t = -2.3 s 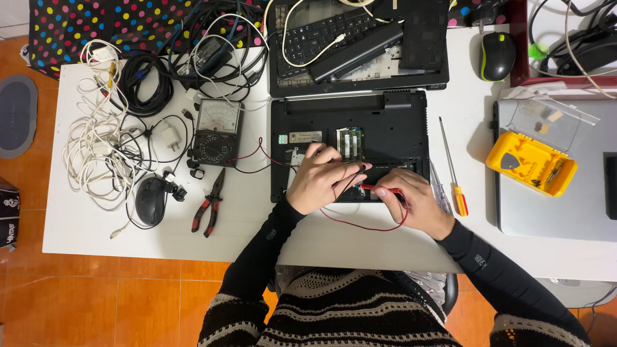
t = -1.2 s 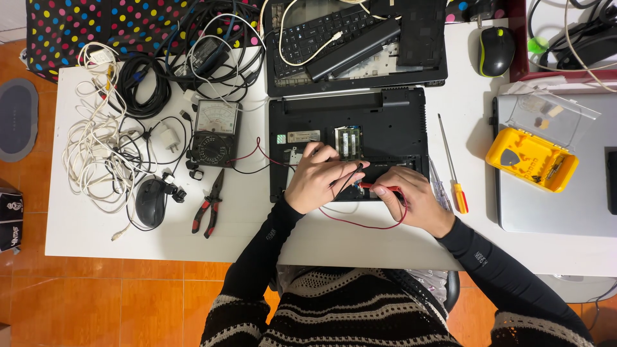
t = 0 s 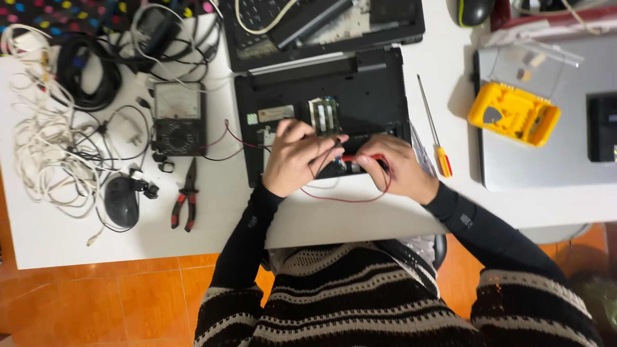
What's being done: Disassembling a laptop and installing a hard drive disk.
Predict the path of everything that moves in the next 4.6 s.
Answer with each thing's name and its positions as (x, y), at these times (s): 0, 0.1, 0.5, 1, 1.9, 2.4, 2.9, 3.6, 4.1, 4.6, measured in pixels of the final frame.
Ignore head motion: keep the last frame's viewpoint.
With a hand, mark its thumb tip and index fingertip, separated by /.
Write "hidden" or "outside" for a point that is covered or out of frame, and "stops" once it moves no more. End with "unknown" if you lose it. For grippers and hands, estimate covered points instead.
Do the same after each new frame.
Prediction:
right hand: (359, 159)/(362, 157) (363, 152)/(366, 152) (366, 143)/(367, 148) (362, 149)/(365, 153) (363, 154)/(365, 158) (358, 158)/(362, 158) stops

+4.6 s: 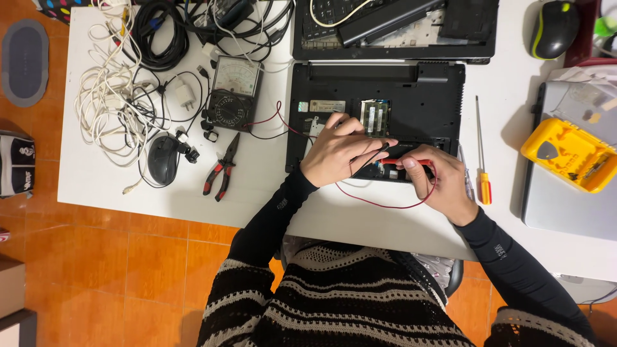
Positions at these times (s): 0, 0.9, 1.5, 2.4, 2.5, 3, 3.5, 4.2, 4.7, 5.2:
red multimeter probe: (400, 162) (409, 163) (413, 156) (338, 141) (320, 153) (115, 62) (214, 65) (219, 55) (229, 55) (229, 55)
black multimeter probe: (382, 148) (383, 159) (359, 154) (326, 146) (309, 147) (111, 76) (203, 82) (198, 56) (212, 64) (212, 64)
hard drive in metal caddy: (314, 133) (314, 133) (314, 133) (314, 133) (314, 133) (314, 133) (314, 133) (314, 133) (314, 133) (334, 131)
yellow and red screwdriver: (482, 166) (482, 166) (482, 166) (482, 166) (482, 166) (482, 166) (482, 166) (482, 166) (488, 152) (490, 151)
left hand: (383, 155)/(395, 140) (387, 164)/(397, 154) (383, 175)/(398, 175) (329, 184)/(325, 161) (302, 183)/(297, 164) (124, 106)/(126, 96) (210, 88)/(211, 87) (194, 66)/(184, 63) (266, 111)/(246, 95) (355, 158)/(334, 118)
right hand: (404, 159)/(405, 161) (409, 162)/(407, 162) (406, 172)/(409, 148) (333, 179)/(314, 146) (317, 185)/(280, 162) (354, 185)/(343, 163) (412, 174)/(406, 152) (469, 163)/(470, 139) (479, 169)/(499, 152) (480, 169)/(498, 158)

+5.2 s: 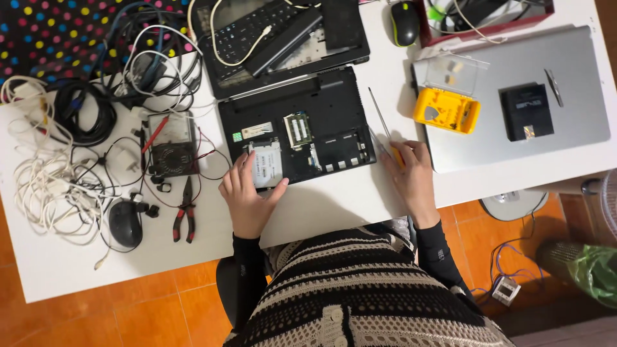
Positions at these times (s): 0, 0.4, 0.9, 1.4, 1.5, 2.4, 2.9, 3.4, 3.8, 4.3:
hard drive in metal caddy: (266, 164) (264, 166) (265, 125) (271, 89) (274, 95) (269, 105) (264, 104) (254, 103) (237, 100) (236, 100)
yellow and red screwdriver: (389, 139) (387, 136) (409, 114) (367, 87) (371, 93) (365, 97) (358, 97) (356, 89) (328, 99) (330, 96)
left hand: (284, 181)/(252, 155) (285, 180)/(250, 151) (258, 148)/(237, 124) (250, 111)/(244, 95) (254, 111)/(247, 98) (249, 113)/(244, 103) (254, 115)/(247, 103) (251, 117)/(244, 109) (229, 122)/(233, 108) (225, 121)/(229, 109)
right hand: (384, 156)/(393, 143) (390, 151)/(396, 143) (410, 127)/(420, 124) (370, 92)/(382, 83) (372, 102)/(385, 88) (363, 97)/(377, 88) (352, 95)/(367, 86) (369, 86)/(370, 85) (329, 104)/(322, 109) (326, 103)/(321, 93)

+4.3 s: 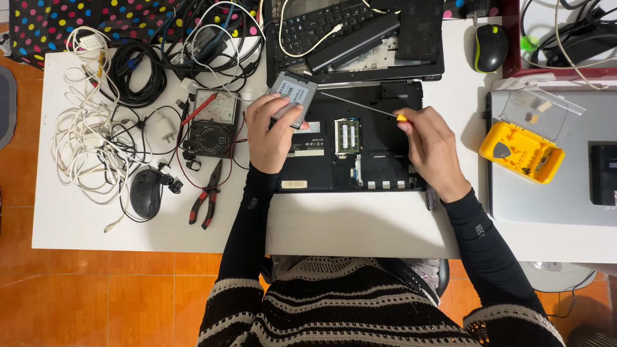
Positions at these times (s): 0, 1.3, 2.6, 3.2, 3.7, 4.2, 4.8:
hard drive in metal caddy: (291, 98) (290, 94) (332, 116) stops
yellow and red screwdriver: (390, 115) (391, 115) (416, 81) (408, 82) (411, 80) (410, 84) (416, 78)
left hand: (287, 119)/(298, 107) (294, 111)/(290, 102) (318, 120)/(320, 111) stops
right hand: (401, 123)/(399, 111) (405, 128)/(423, 112) (433, 71)/(466, 20) (402, 85)/(437, 44) (425, 75)/(446, 29) (400, 95)/(439, 31) (428, 80)/(451, 32)

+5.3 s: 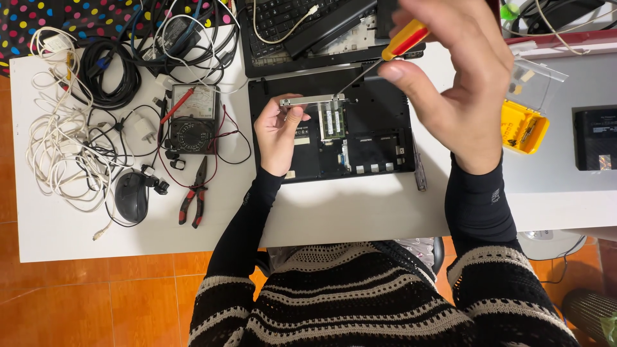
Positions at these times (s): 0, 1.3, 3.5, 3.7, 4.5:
hard drive in metal caddy: (311, 99) (324, 96) (331, 103) (333, 109) (332, 114)
yellow and red screwdriver: (384, 57) outside hidden (514, 95) (362, 78)
left hand: (300, 107)/(300, 98) (318, 102)/(313, 96) (316, 108)/(317, 101) (319, 114)/(320, 105) (319, 120)/(319, 108)
right hand: (376, 63)/(406, 1) outside unknown

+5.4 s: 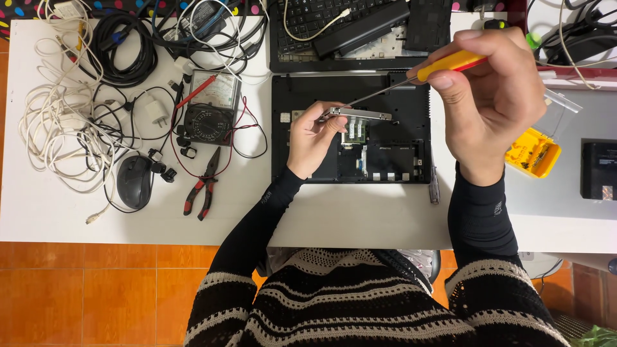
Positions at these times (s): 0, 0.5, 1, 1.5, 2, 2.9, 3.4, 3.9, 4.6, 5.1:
yellow and red screwdriver: (415, 78) (403, 92) (410, 95) (398, 97) (403, 97) (404, 96) (403, 94) (405, 92) (408, 91) (404, 95)
right hand: (436, 69)/(462, 47) (413, 88)/(438, 72) (430, 93)/(442, 73) (407, 97)/(417, 67) (410, 93)/(425, 72) (431, 89)/(433, 50) (410, 98)/(421, 73) (420, 86)/(428, 52) (427, 88)/(437, 44) (413, 95)/(429, 61)

